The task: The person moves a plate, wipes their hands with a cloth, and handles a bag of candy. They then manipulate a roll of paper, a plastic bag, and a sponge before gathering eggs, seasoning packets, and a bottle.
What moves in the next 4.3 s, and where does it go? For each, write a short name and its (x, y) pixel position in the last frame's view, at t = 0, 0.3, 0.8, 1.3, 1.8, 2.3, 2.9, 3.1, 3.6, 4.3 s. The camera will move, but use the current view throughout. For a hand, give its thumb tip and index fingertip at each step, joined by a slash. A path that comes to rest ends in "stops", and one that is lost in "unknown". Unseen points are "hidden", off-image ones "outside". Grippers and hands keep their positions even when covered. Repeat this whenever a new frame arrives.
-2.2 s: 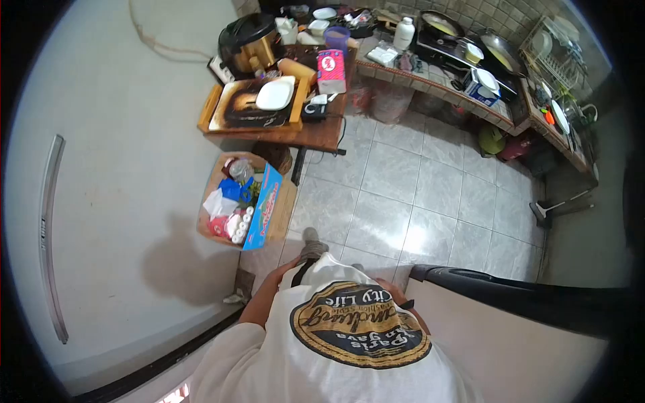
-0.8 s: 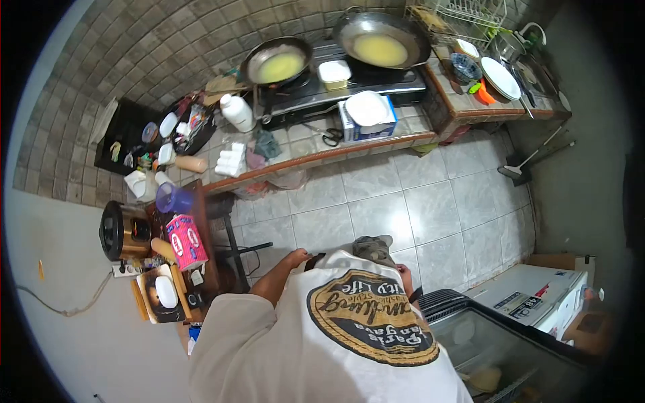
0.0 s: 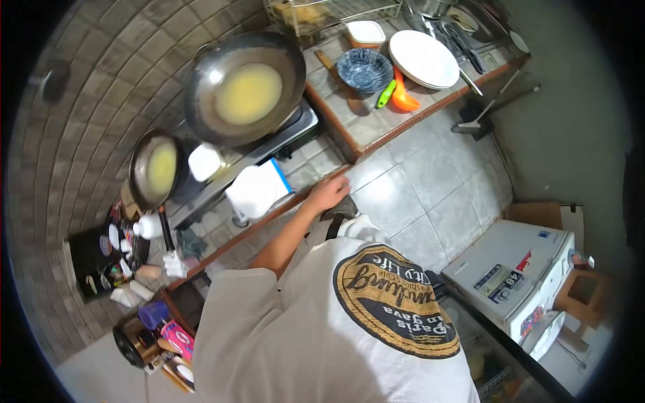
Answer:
stack of white plates: (423, 59) (423, 59) (423, 59) (425, 59) (425, 61) (421, 64) (436, 69) (447, 73) (463, 85) (427, 70)
left hand: (350, 190)/(346, 187) (378, 146)/(371, 132) (408, 100)/(399, 93) (414, 39)/(401, 28) (419, 41)/(400, 34) (415, 41)/(395, 36) (431, 45)/(411, 42) (442, 46)/(425, 43) (452, 58)/(440, 53) (415, 45)/(400, 47)
right hand: (400, 264)/(397, 266) (423, 221)/(421, 223) (454, 93)/(457, 92) (451, 69)/(448, 68) (456, 63)/(448, 65) (448, 66)/(444, 64) (460, 73)/(455, 71) (469, 80)/(464, 77) (482, 91)/(480, 92) (453, 69)/(447, 64)

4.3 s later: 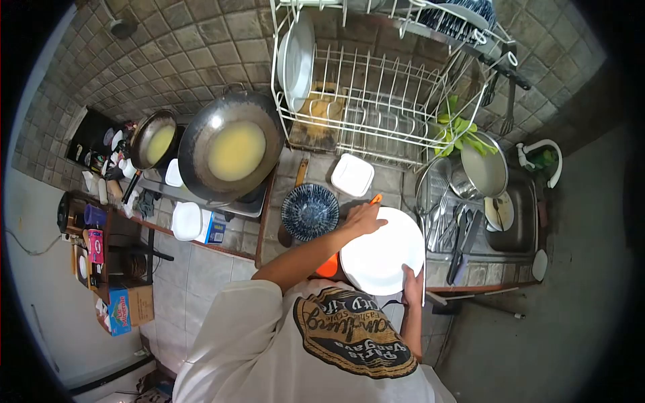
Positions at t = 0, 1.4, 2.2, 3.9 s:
left hand: (386, 222)/(375, 212) (361, 162)/(348, 144) (298, 235)/(295, 228) (183, 313)/(204, 309)
right hand: (406, 268)/(412, 257) (406, 260)/(427, 248) (371, 266)/(385, 248) (177, 331)/(184, 309)

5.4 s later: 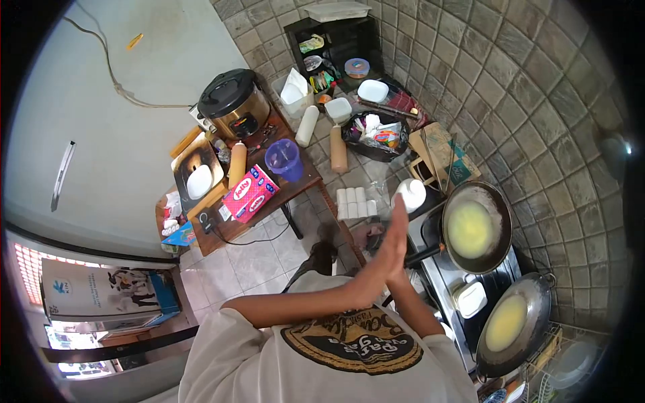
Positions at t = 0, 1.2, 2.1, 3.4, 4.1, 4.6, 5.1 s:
black plastic bag of wrappers: (376, 134) (376, 134) (376, 134) (376, 134) (376, 137) (376, 161) (370, 140)
left hand: (395, 252)/(401, 218) (321, 113)/(320, 111) (335, 115)/(338, 116) (341, 112)/(341, 108) (355, 136)/(362, 127) (358, 150)/(362, 148) (352, 115)/(352, 106)
right hand: (385, 241)/(392, 209) (356, 163)/(361, 168) (357, 170)/(362, 173) (433, 171)/(452, 163) (402, 162)/(411, 162) (368, 174)/(379, 174) (361, 201)/(372, 198)

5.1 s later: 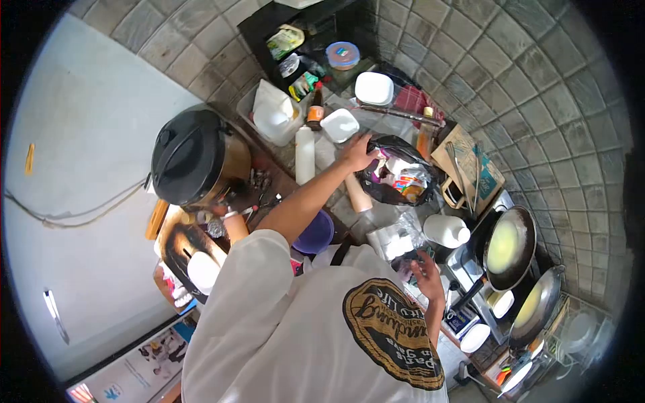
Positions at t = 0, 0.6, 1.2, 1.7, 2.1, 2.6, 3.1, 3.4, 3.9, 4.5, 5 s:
left hand: (376, 151)/(369, 134) (303, 164)/(299, 153) (350, 141)/(337, 132) (347, 156)/(349, 151) (439, 268)/(450, 240) (436, 321)/(434, 295) (406, 371)/(417, 372) (373, 401)/(380, 393) outside outside outside
right hand: (412, 265)/(419, 253) (398, 280)/(403, 270) (405, 286)/(404, 282) (400, 269)/(401, 263) (435, 229)/(406, 214) (457, 309)/(438, 296) (406, 364)/(407, 343) (374, 379)/(372, 374) outside outside outside

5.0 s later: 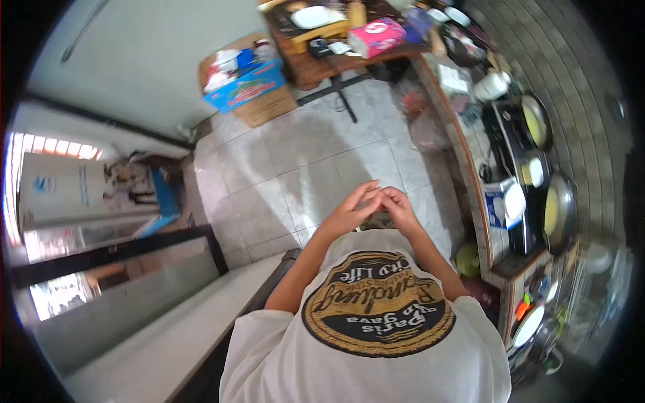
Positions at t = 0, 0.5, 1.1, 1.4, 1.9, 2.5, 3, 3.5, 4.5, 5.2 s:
left hand: (378, 198)/(379, 185) (532, 96)/(533, 55) (571, 50)/(574, 34) (543, 13)/(547, 3) outside outside outside (246, 102)/(244, 104) (233, 57)/(237, 58) (268, 57)/(277, 54)
right hand: (381, 194)/(376, 198) (528, 182)/(515, 171) (589, 321)/(605, 299) unknown

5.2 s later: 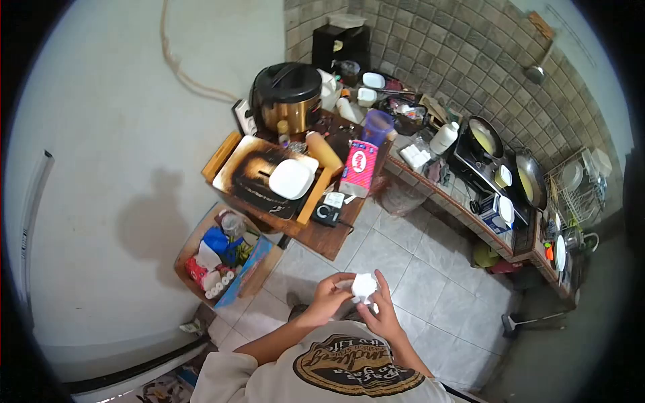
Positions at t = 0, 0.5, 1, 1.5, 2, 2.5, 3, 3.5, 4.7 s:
crumpled white tissue: (364, 287) (482, 267) (518, 263) (579, 228) (562, 194) (545, 170) (531, 151) (542, 165) hidden
left hand: (353, 287)/(356, 277) (478, 278)/(485, 270) (569, 264)/(577, 245) (529, 137)/(525, 119) (507, 105)/(505, 98) (532, 119)/(531, 114) (528, 118)/(525, 113) (543, 116)/(542, 108) (476, 253)/(469, 253)
right hand: (361, 305)/(362, 292) (474, 271)/(478, 260) (518, 268)/(522, 259) (580, 229)/(586, 216) (569, 150)/(567, 138) (573, 155)/(569, 149) (534, 155)/(531, 151) (545, 166)/(543, 165) (519, 290)/(517, 291)

